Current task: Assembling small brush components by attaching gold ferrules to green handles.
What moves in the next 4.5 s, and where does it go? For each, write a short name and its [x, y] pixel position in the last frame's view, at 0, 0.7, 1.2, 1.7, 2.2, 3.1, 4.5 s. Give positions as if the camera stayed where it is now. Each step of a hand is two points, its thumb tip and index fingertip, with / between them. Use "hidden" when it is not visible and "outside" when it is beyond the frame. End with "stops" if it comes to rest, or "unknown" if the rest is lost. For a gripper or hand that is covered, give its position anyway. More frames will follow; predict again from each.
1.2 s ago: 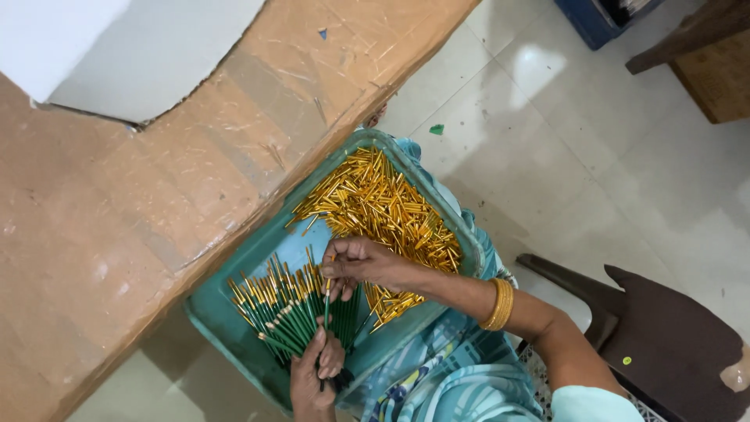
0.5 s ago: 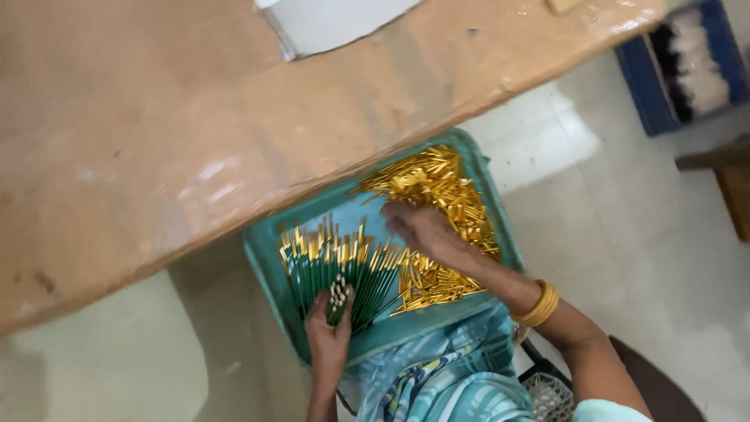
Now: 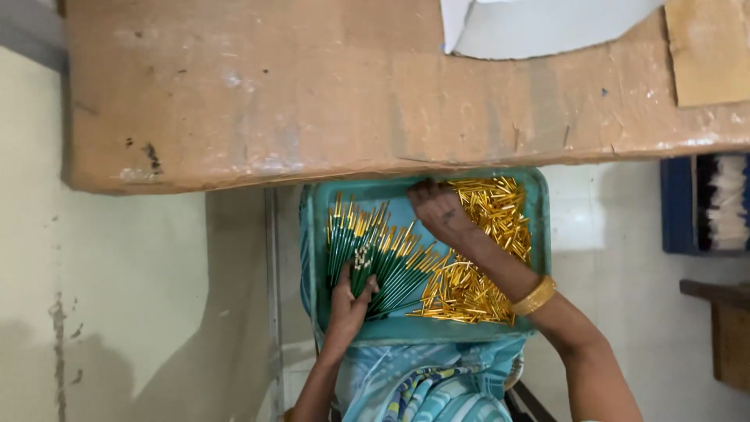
bundle of green brush handles: [360, 275] [373, 275] [354, 283] [373, 269] [378, 274] [385, 275] [396, 277]
left hand: [373, 277]/[368, 262] [397, 279]/[401, 270] [369, 287]/[370, 278] [396, 277]/[402, 262] [407, 277]/[410, 265] [406, 279]/[402, 268] [419, 282]/[421, 272]
right hand: [425, 203]/[420, 194] [429, 239]/[427, 246] [436, 218]/[427, 206] [438, 228]/[434, 225] [441, 239]/[444, 241] [455, 227]/[454, 226] [453, 251]/[452, 256]

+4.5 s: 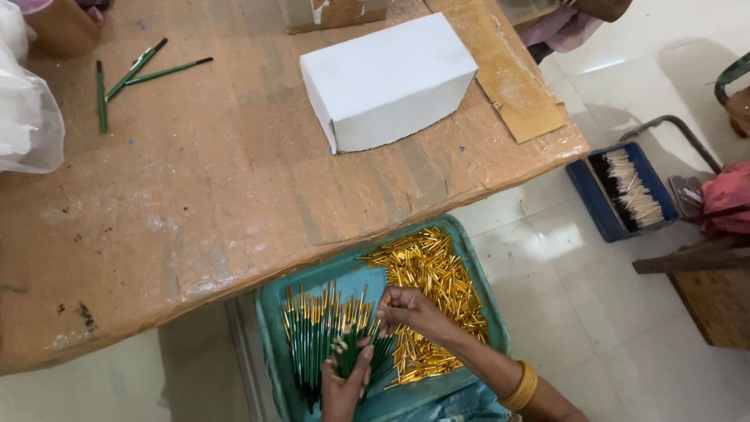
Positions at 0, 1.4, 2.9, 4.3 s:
bundle of green brush handles: [347, 355] [326, 353] [331, 346] [315, 365]
left hand: [368, 351]/[369, 342] [345, 349]/[351, 340] [351, 351]/[355, 338] [326, 363]/[328, 351]
right hand: [380, 310]/[382, 315] [372, 286]/[374, 293] [371, 295]/[370, 298] [360, 279]/[358, 272]

